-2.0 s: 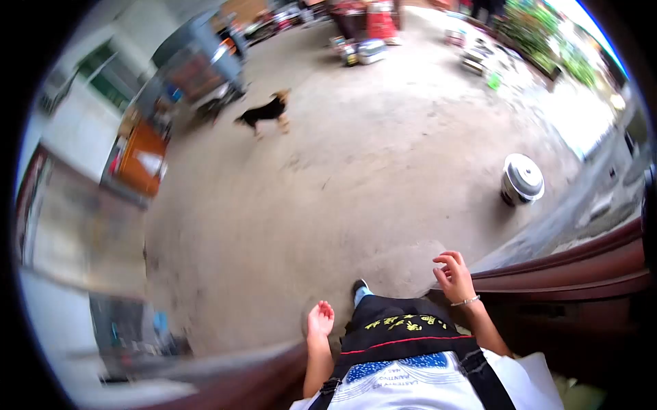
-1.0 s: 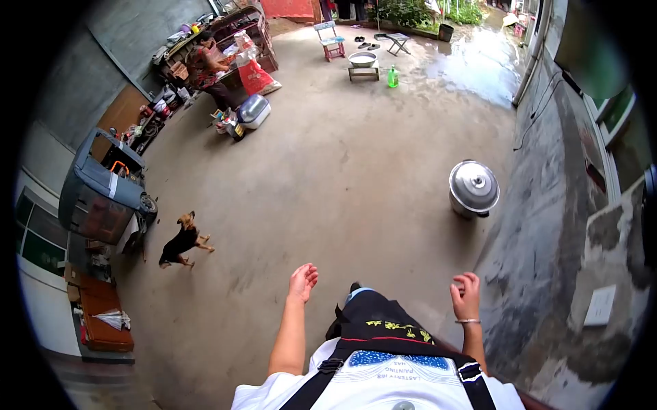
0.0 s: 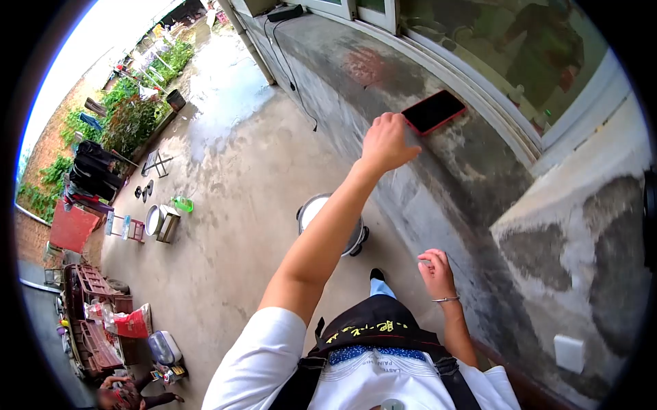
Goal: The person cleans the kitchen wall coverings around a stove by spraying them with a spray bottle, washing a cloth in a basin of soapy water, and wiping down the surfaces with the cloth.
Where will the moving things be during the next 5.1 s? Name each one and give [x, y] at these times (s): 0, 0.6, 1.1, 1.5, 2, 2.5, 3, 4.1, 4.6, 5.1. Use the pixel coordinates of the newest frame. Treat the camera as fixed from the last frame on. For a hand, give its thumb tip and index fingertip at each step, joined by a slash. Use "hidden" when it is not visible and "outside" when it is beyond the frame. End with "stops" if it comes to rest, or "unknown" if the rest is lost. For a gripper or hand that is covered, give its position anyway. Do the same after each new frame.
smartphone in red case: [433, 112] [431, 119] [425, 129] [354, 179] [248, 401] outside outside hidden hidden hidden
left hand: [416, 146]/[402, 114] [420, 146]/[400, 115] [411, 159]/[392, 132] [354, 215]/[327, 192] [275, 409]/[259, 399] outside outside unknown
right hand: [421, 262]/[422, 256] [414, 211]/[411, 208] [419, 171]/[412, 163] [365, 199]/[355, 188] [245, 388]/[246, 384] outside outside outside unknown

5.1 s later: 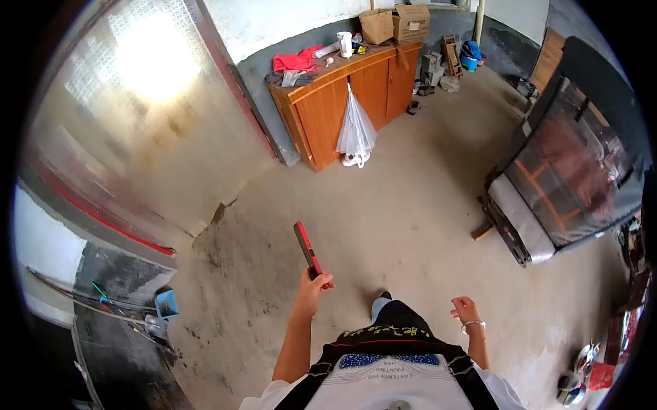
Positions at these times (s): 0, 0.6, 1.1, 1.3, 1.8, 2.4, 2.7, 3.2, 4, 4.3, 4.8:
smartphone in red case: [310, 254] [294, 104] [312, 66] [311, 65] [314, 63] [310, 64] hidden hidden hidden hidden hidden
left hand: [328, 272]/[321, 268] [305, 117]/[302, 120] [318, 72]/[307, 78] [319, 70]/[306, 77] [323, 70]/[307, 71] [310, 149]/[290, 151] [318, 260]/[303, 281] outside outside outside outside
right hand: [455, 297]/[452, 299] [401, 156]/[401, 160] [393, 121]/[393, 126] [397, 106]/[398, 111] [399, 98]/[400, 102] [334, 114]/[335, 117] [285, 190]/[287, 192] [268, 340]/[268, 338] outside outside unknown

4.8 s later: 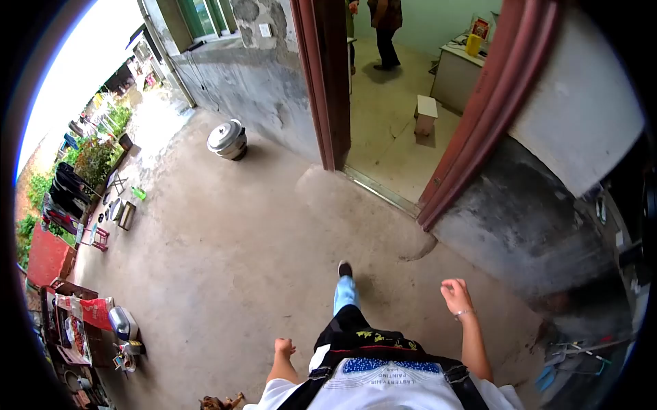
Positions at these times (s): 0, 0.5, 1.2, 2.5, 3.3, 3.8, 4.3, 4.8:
white spray bottle with green nozzle: hidden hidden [333, 37] [333, 37] [339, 35] [370, 21] [403, 15] [410, 17]
grey and blue cloth: hidden hidden [324, 48] [324, 48] [324, 48] [325, 48] [346, 15] [377, 19]
left hand: [290, 338]/[284, 335] [303, 177]/[299, 176] [370, 97]/[365, 98] [342, 32]/[331, 33] [343, 32]/[336, 32] [324, 48]/[319, 48] [341, 12]/[343, 15] [373, 17]/[376, 18]
right hand: [443, 286]/[445, 282] [430, 175]/[433, 174] [437, 81]/[438, 82] [382, 27]/[382, 29] [338, 23]/[334, 24] [367, 12]/[366, 14] [403, 8]/[404, 10] [409, 10]/[410, 12]

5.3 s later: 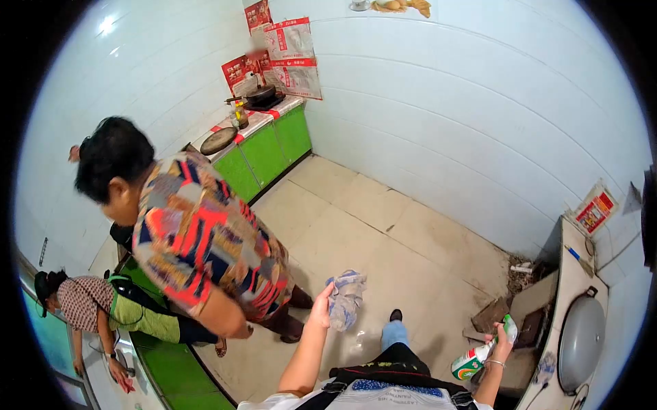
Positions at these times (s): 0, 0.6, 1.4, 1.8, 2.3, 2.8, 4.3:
white spray bottle with green nozzle: [480, 355] [410, 154] [336, 101] [308, 83] [279, 73] [273, 79] [280, 82]
grey and blue cloth: [346, 298] [314, 194] [285, 117] [279, 104] [268, 97] [263, 106] [262, 104]
left hand: [334, 278]/[352, 276] [299, 187]/[306, 183] [277, 114]/[282, 113] [272, 102]/[276, 102] [262, 97]/[266, 97] [258, 106]/[262, 108] [258, 105]/[261, 106]
right hand: [503, 320]/[506, 315] [395, 141]/[401, 143] [326, 94]/[330, 98] [298, 80]/[301, 81] [269, 71]/[273, 72] [263, 77]/[268, 77] [268, 84]/[274, 81]

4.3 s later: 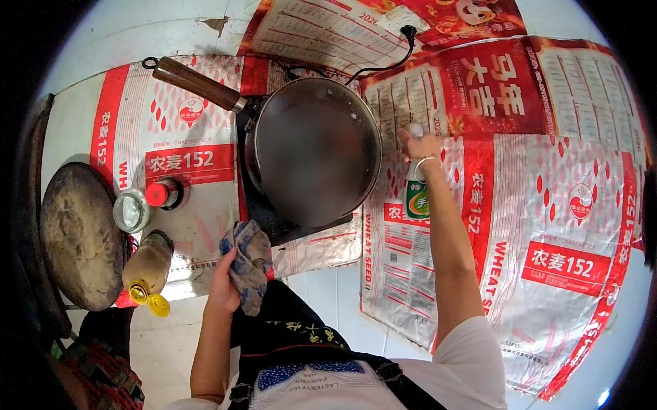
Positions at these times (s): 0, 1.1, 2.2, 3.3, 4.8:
white spray bottle with green nozzle: [417, 182] [482, 217] [578, 161] [506, 347] [486, 336]
grey and blue cloth: [249, 264] [254, 273] [238, 281] [383, 222] [572, 45]
left hand: [234, 247]/[246, 239] [239, 251]/[253, 245] [224, 263]/[237, 252] [384, 242]/[379, 215] [587, 68]/[573, 52]
right hand: [399, 128]/[418, 137] [512, 164]/[507, 167] [588, 85]/[590, 112] [527, 316]/[529, 303] [506, 329]/[507, 321]

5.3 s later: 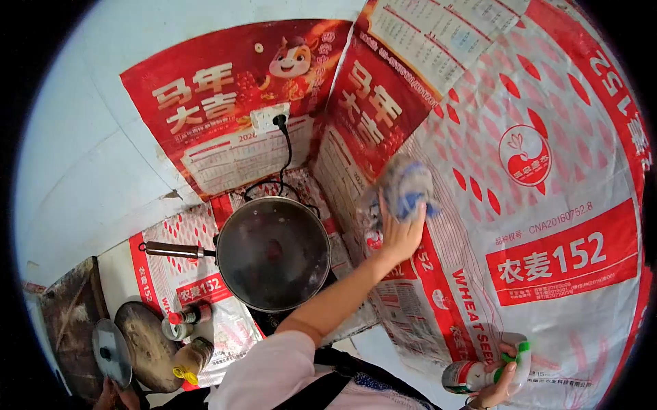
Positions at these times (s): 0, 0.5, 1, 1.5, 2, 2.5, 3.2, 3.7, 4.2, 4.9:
white spray bottle with green nozzle: [480, 374] [479, 373] [474, 365] [477, 365] [478, 375] outside outside outside outside outside
grey and blue cloth: [402, 193] [343, 196] [310, 167] [313, 146] [334, 215] [413, 339] [425, 343] [414, 342] [414, 344] [444, 356]
left hand: [420, 215]/[421, 197] [356, 192]/[363, 194] [328, 163]/[318, 161] [316, 140]/[318, 142] [341, 210]/[343, 212] [426, 343]/[423, 331] [428, 350]/[427, 348] [415, 350]/[417, 346] [415, 350]/[417, 343] [443, 370]/[445, 358]
right hand: [514, 360]/[512, 345] [511, 359]/[513, 342] [511, 340]/[511, 329] [512, 347]/[511, 334] [511, 368]/[515, 344] outside/[495, 401] outside outside outside outside

